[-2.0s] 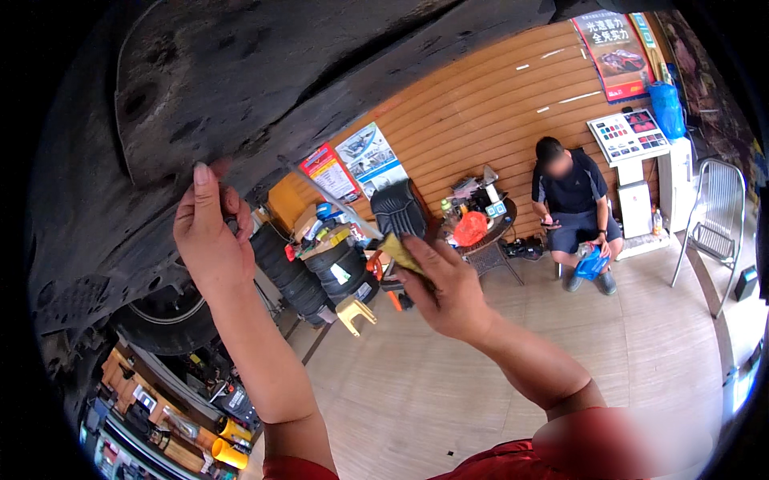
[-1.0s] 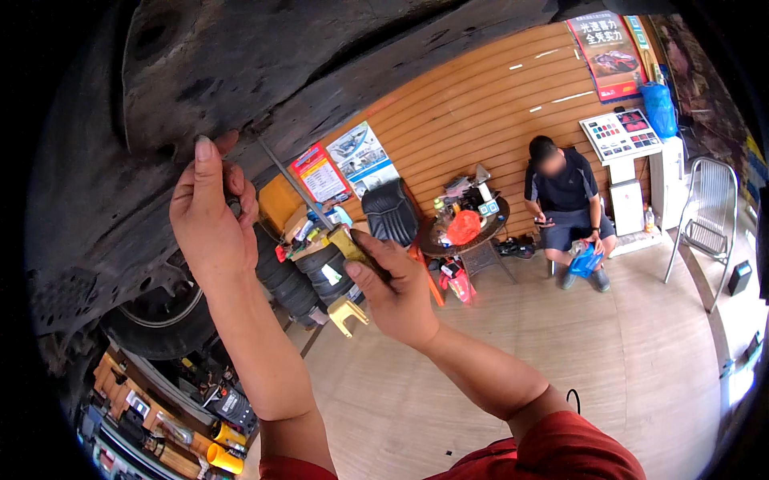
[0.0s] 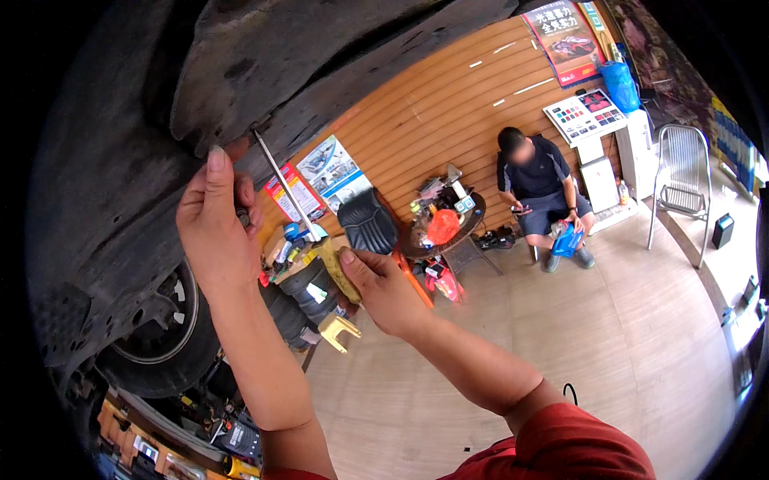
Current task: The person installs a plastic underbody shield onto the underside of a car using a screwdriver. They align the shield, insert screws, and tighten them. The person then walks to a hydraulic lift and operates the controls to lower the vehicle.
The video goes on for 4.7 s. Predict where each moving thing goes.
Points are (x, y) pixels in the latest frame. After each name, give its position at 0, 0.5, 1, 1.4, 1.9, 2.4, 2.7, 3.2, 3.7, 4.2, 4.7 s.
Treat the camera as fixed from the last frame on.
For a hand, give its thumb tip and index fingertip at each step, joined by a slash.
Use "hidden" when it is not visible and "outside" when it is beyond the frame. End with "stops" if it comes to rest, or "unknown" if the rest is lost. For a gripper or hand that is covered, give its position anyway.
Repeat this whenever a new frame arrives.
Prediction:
yellow-handled screwdriver: (317, 238) (326, 231) (334, 228) (330, 228) (331, 225) (325, 229) (321, 232) (321, 236) (409, 280) (424, 395) (433, 417)
left hand: (217, 148)/(246, 153) (219, 147)/(248, 153) (217, 143)/(243, 145) (213, 145)/(239, 142) (214, 141)/(239, 141) (213, 137)/(240, 139) (213, 139)/(237, 139) (213, 145)/(238, 143) (299, 252)/(322, 250) (428, 393)/(442, 401) (443, 418)/(450, 425)
right hand: (340, 257)/(333, 269) (348, 250)/(340, 257) (357, 248)/(352, 254) (354, 243)/(345, 255) (344, 246)/(345, 244) (340, 244)/(332, 258) (345, 232)/(332, 257) (335, 233)/(323, 259) (393, 315)/(398, 301) (439, 401)/(443, 396) (446, 429)/(442, 421)

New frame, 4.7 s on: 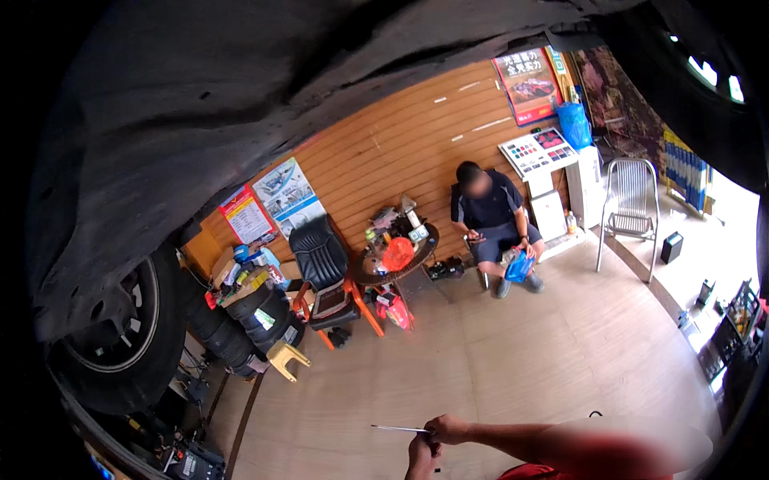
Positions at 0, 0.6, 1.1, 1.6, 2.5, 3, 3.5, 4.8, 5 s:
yellow-handled screwdriver: (416, 430) (409, 424) (413, 404) (415, 384) (423, 316) (529, 191) (528, 20) outside (520, 3)
left hand: (426, 430)/(434, 436) (419, 422)/(424, 424) (419, 406)/(420, 406) (410, 409)/(409, 411) (400, 349)/(399, 344) outside/(407, 10) outside/(412, 13) outside/(426, 4) outside/(433, 6)
right hand: (431, 439)/(425, 432) (424, 427)/(419, 420) (427, 405)/(423, 399) (417, 402)/(418, 403) (426, 348)/(424, 346) (481, 210)/(485, 197) (472, 9)/(483, 3) outside outside/(464, 2)

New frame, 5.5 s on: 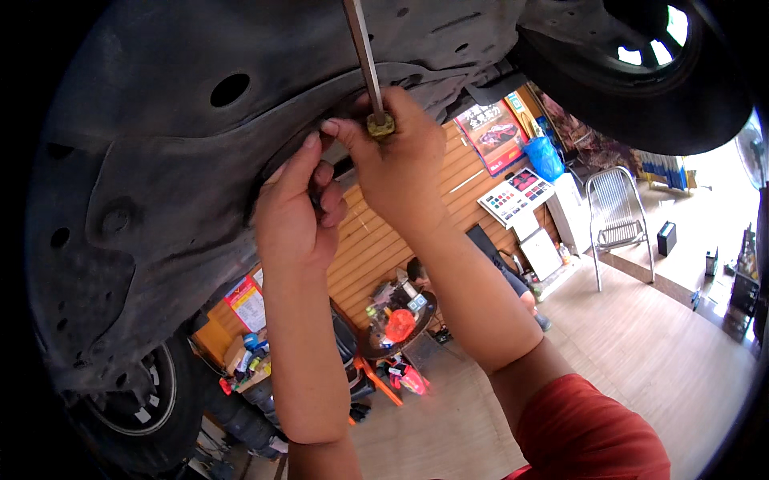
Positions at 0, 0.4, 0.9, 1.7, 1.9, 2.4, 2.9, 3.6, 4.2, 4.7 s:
yellow-handled screwdriver: (377, 113) (440, 180) (425, 442) (435, 434) (449, 435) (446, 442) (448, 432) (452, 423) (441, 412) (438, 391)
left hand: (307, 140)/(326, 144) (333, 218)/(348, 211) (426, 433)/(449, 428) (440, 446)/(443, 443) (458, 437)/(462, 435) (456, 444)/(458, 442) (460, 435)/(464, 435) (452, 438)/(451, 437) (435, 429)/(441, 430) (431, 408)/(436, 407)
right hand: (332, 129)/(355, 118) (386, 191)/(401, 191) (449, 445)/(447, 445) (450, 443)/(448, 438) (469, 436)/(465, 432) (464, 439)/(464, 440) (459, 439)/(461, 437) (460, 434)/(460, 435) (448, 423)/(450, 421) (444, 404)/(445, 404)

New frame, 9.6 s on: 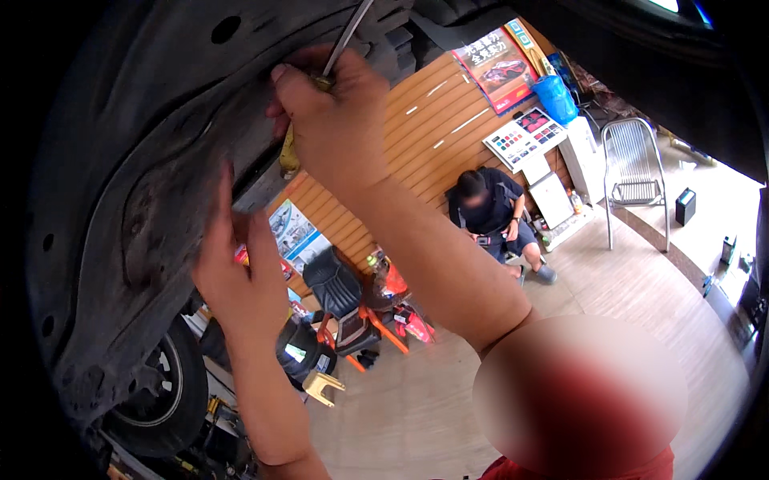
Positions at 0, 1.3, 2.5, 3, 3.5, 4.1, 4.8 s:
yellow-handled screwdriver: (323, 79) (542, 413) (664, 350) (699, 314) (717, 289) (719, 286) (715, 271)
left hand: (258, 225)/(234, 177) outside (542, 453)/(544, 452) (585, 357)/(581, 360) (610, 355)/(601, 361) (669, 337)/(659, 348) (689, 347)/(681, 362)
right hand: (282, 73)/(288, 76) (518, 424)/(523, 423) (663, 353)/(663, 361) (700, 322)/(699, 325) (715, 299)/(713, 305) (717, 298)/(716, 301) (741, 270)/(742, 273)

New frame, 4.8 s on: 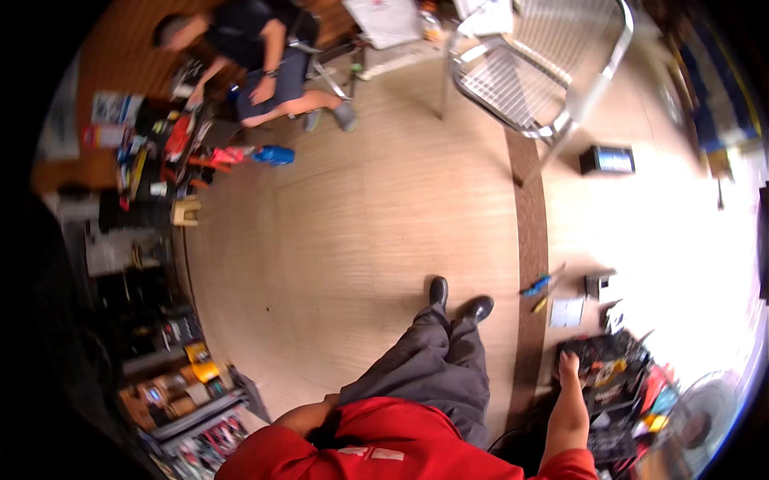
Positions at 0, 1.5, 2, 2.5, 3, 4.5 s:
left hand: (359, 394)/(353, 391) (333, 325)/(335, 322) (332, 335)/(332, 334) (283, 311)/(289, 313) (269, 310)/(277, 314) (255, 303)/(262, 304)
right hand: (562, 351)/(561, 353) (444, 100)/(451, 105) (370, 126)/(381, 127) (334, 137)/(344, 137) (290, 138)/(298, 138) (278, 165)/(287, 165)

